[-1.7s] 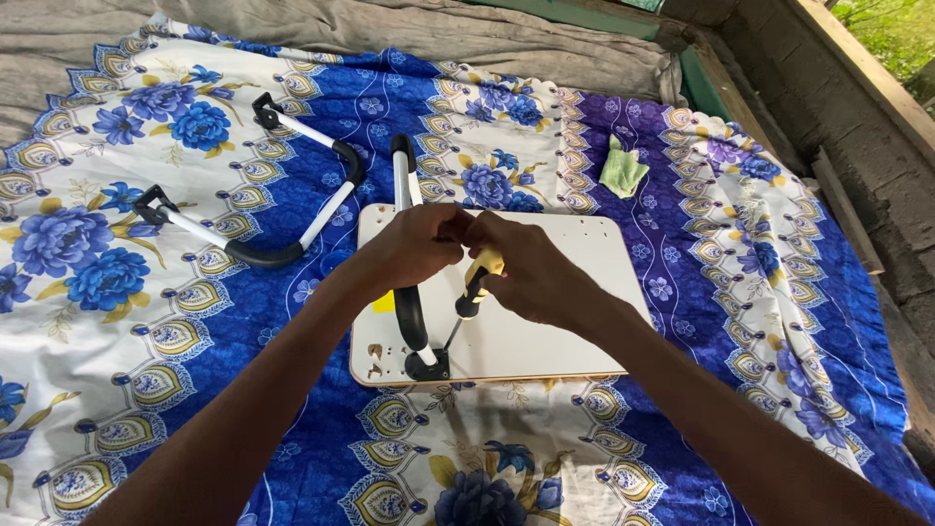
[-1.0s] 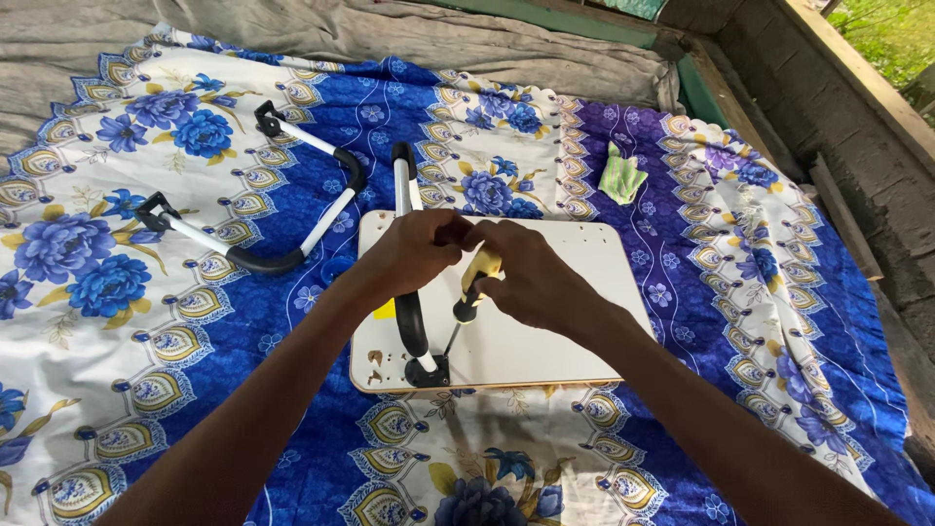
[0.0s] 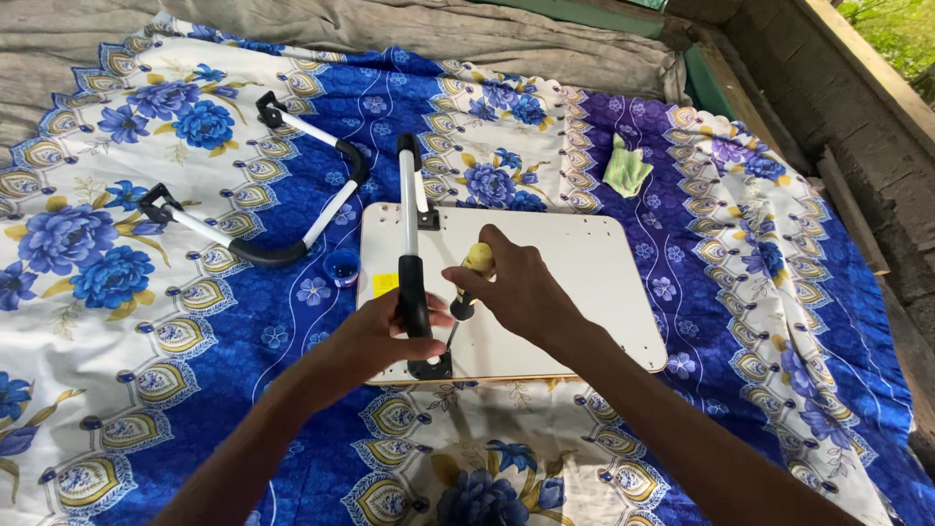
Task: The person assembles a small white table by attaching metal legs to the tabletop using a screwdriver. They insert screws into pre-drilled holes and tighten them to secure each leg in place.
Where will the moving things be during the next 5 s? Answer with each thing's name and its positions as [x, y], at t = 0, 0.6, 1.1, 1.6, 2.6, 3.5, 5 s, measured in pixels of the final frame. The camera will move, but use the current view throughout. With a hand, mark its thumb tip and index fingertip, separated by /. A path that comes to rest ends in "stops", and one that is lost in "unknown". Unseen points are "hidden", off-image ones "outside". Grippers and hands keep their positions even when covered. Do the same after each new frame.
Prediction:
yellow and black screwdriver: [465, 300] [467, 307] [479, 311] [490, 313] [536, 328] [553, 325] [561, 352]
white tabletop: [505, 297] [511, 309] [507, 306] [511, 298] [511, 289] [514, 278] [516, 287]
U-shaped white and black metal leg: [409, 216] [406, 238] [401, 235] [396, 233] stops
left hand: [432, 348]/[436, 313] [448, 362]/[439, 345] [442, 420]/[437, 364] [445, 401]/[431, 372] [454, 390]/[438, 358] [454, 387]/[442, 361] [447, 398]/[443, 360]
right hand: [446, 279]/[479, 264] [445, 272]/[478, 264] [462, 284]/[492, 273] [490, 305]/[473, 288] [545, 310]/[559, 312] [589, 303]/[590, 312] [604, 332]/[600, 339]

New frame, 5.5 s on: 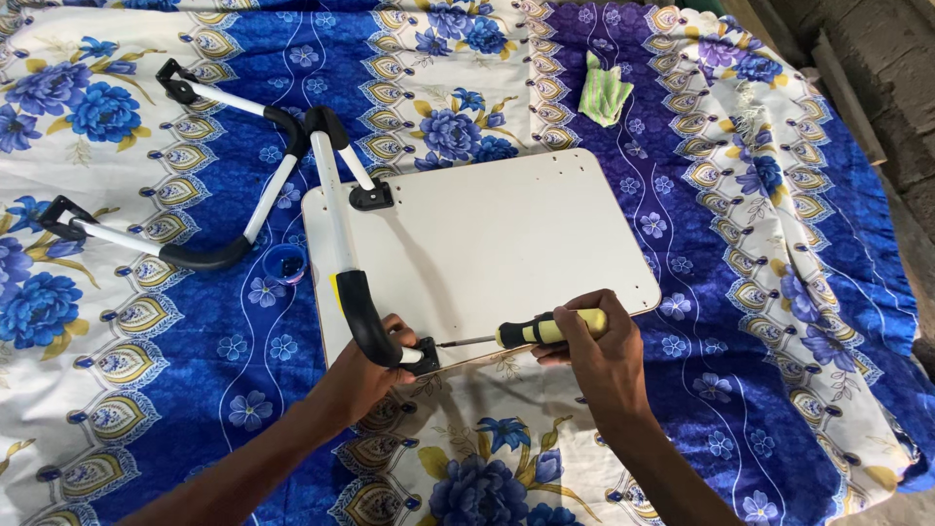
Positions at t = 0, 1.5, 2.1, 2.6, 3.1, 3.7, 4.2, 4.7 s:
yellow and black screwdriver: [523, 333] [510, 329] [505, 323] [491, 320] [469, 315] [444, 307] [437, 300] [435, 304]
white tabletop: [473, 259] [473, 264] [473, 262] [469, 269] [469, 272] [465, 295] stops
U-shaped white and black metal leg: [335, 206] [343, 203] [345, 199] [352, 204] [354, 204] [337, 223] stops
left hand: [414, 381]/[416, 346] [432, 377]/[412, 342] [427, 375]/[413, 339] [425, 382]/[409, 344] [421, 385]/[411, 340] [335, 346]/[318, 307] [467, 324]/[431, 282] [457, 336]/[429, 296]
right hand: [561, 309]/[562, 313] [533, 305]/[538, 302] [525, 298]/[531, 300] [509, 295]/[516, 297] [474, 296]/[490, 290] [419, 246]/[489, 279] [418, 218]/[469, 299] [450, 294]/[447, 268]

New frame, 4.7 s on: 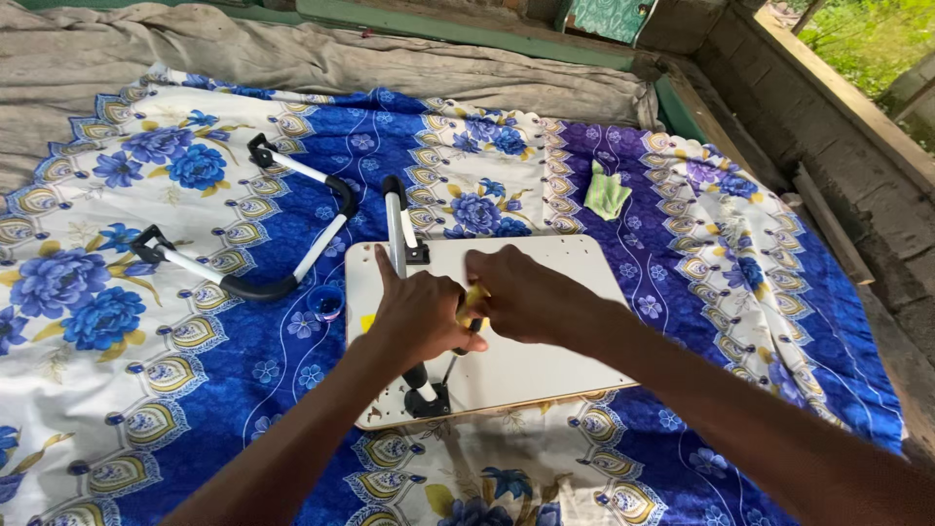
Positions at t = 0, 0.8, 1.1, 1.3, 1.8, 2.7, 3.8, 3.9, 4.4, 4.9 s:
yellow and black screwdriver: [466, 321] [469, 326] [476, 334] [476, 333] [483, 333] [476, 336] [459, 337] [458, 335] [480, 325] [614, 254]
U-shaped white and black metal leg: [397, 250] [397, 250] [397, 250] [397, 250] [397, 250] [397, 250] [393, 250] [392, 249] [397, 252] [432, 248]
left hand: [481, 353]/[459, 319] [482, 348]/[474, 316] [488, 349]/[478, 311] [481, 341]/[482, 317] [488, 346]/[470, 283] [425, 324]/[443, 308] [386, 296]/[400, 290] [388, 298]/[403, 289] [396, 294]/[416, 289] [450, 290]/[460, 312]
right hand: [481, 309]/[480, 290] [488, 311]/[491, 300] [498, 306]/[467, 293] [468, 299]/[502, 301] [502, 310]/[477, 279] [488, 300]/[493, 297] [443, 297]/[476, 306] [439, 306]/[474, 301] [465, 301]/[496, 305] [632, 215]/[648, 233]

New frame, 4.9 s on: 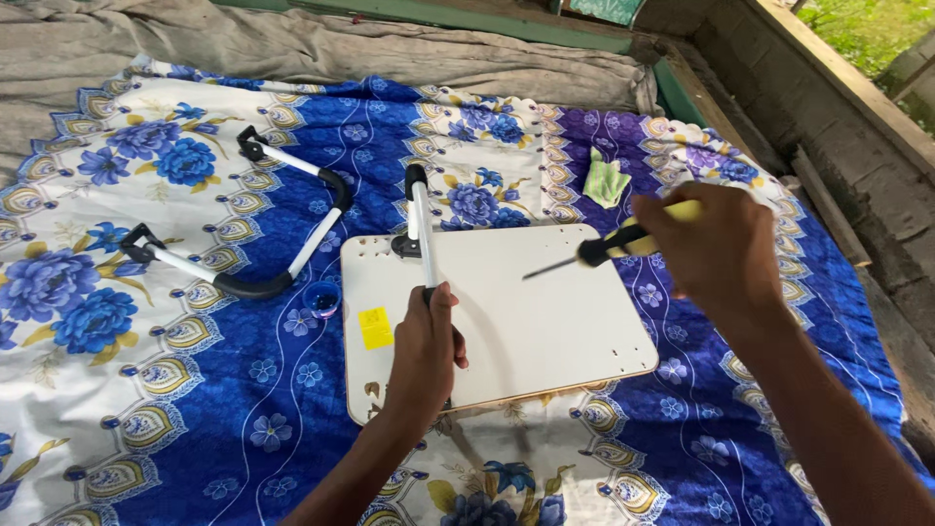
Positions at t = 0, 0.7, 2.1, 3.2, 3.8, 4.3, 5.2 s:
yellow and black screwdriver: [617, 244] [663, 242] [515, 345] [480, 343] [460, 330] stops
U-shaped white and black metal leg: [425, 241] [531, 250] [520, 283] [501, 277] [492, 264] [486, 267] [480, 288]
left hand: [445, 285]/[456, 307] [563, 310]/[533, 315] [441, 414]/[432, 379] [439, 415]/[429, 380] [436, 414]/[434, 372] [442, 412]/[433, 379] [469, 357]/[449, 335]
right hand: [635, 203]/[651, 221] [712, 217]/[706, 241] [526, 319]/[539, 338] [476, 320]/[494, 337] [449, 323]/[475, 317] [449, 307]/[478, 303] [430, 273]/[485, 312]

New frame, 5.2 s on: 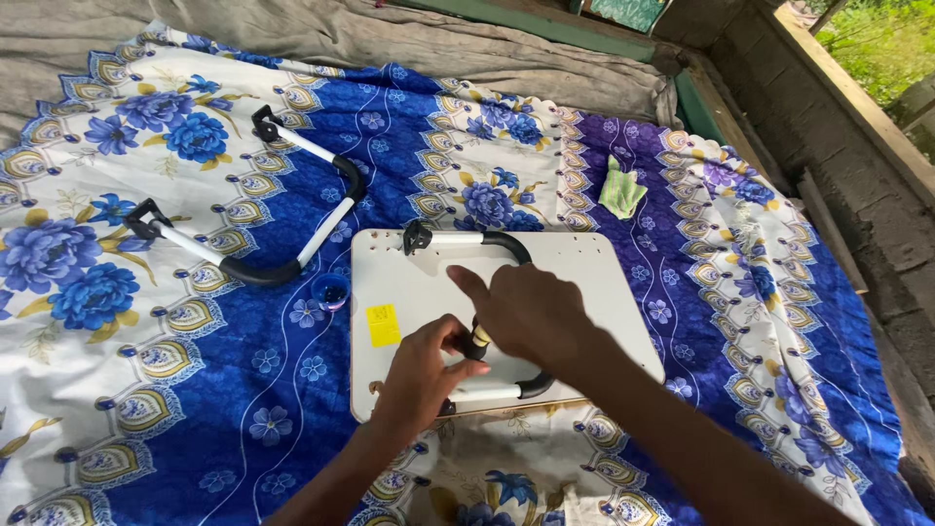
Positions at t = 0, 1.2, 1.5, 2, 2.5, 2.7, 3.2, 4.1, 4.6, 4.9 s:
left hand: [489, 368]/[467, 342] [497, 350]/[497, 307] [501, 332]/[507, 308] [502, 331]/[499, 305] [487, 325]/[500, 318] [478, 335]/[489, 293] [503, 342]/[506, 327] [483, 351]/[486, 304] [493, 342]/[497, 324] [492, 368]/[481, 314]
right hand: [458, 279]/[509, 323] [472, 319]/[503, 309] [481, 303]/[533, 308] [490, 300]/[492, 296] [505, 333]/[512, 306] [485, 318]/[554, 321] [491, 326]/[498, 308] [494, 300]/[542, 311] [502, 330]/[507, 304] [479, 306]/[533, 315]

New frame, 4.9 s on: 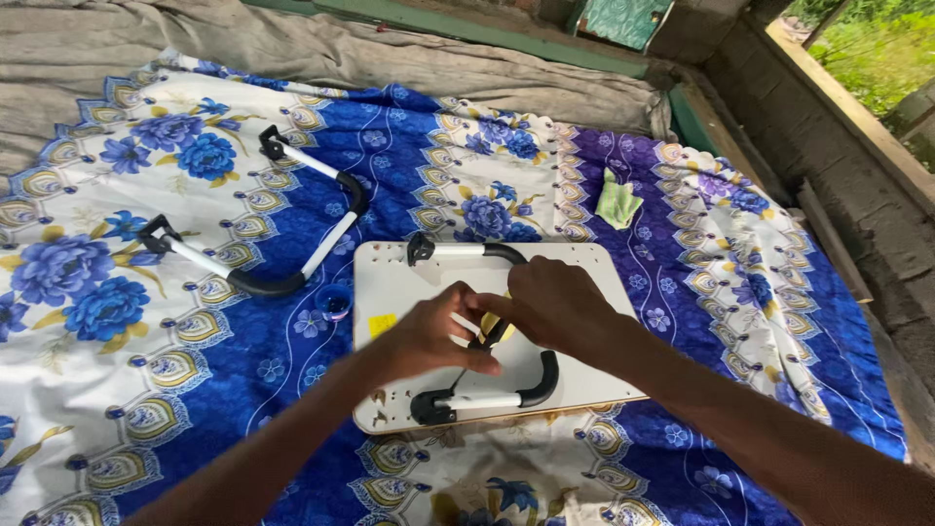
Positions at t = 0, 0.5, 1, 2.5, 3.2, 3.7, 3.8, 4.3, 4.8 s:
yellow and black screwdriver: [485, 335] [482, 337] [486, 335] [482, 341] [490, 355] [488, 350] [487, 351] [485, 341] [488, 353]
left hand: [492, 369]/[480, 318] [497, 333]/[501, 323] [504, 338]/[505, 319] [496, 350]/[504, 335] [508, 357]/[503, 344] [512, 359]/[509, 332] [508, 358]/[514, 334] [488, 348]/[494, 310] [495, 368]/[491, 362]
right hand: [478, 310]/[530, 318] [507, 325]/[511, 309] [487, 332]/[515, 299] [495, 336]/[503, 315] [490, 348]/[512, 323] [485, 322]/[504, 320] [507, 331]/[519, 316] [496, 326]/[499, 310] [505, 344]/[502, 325]

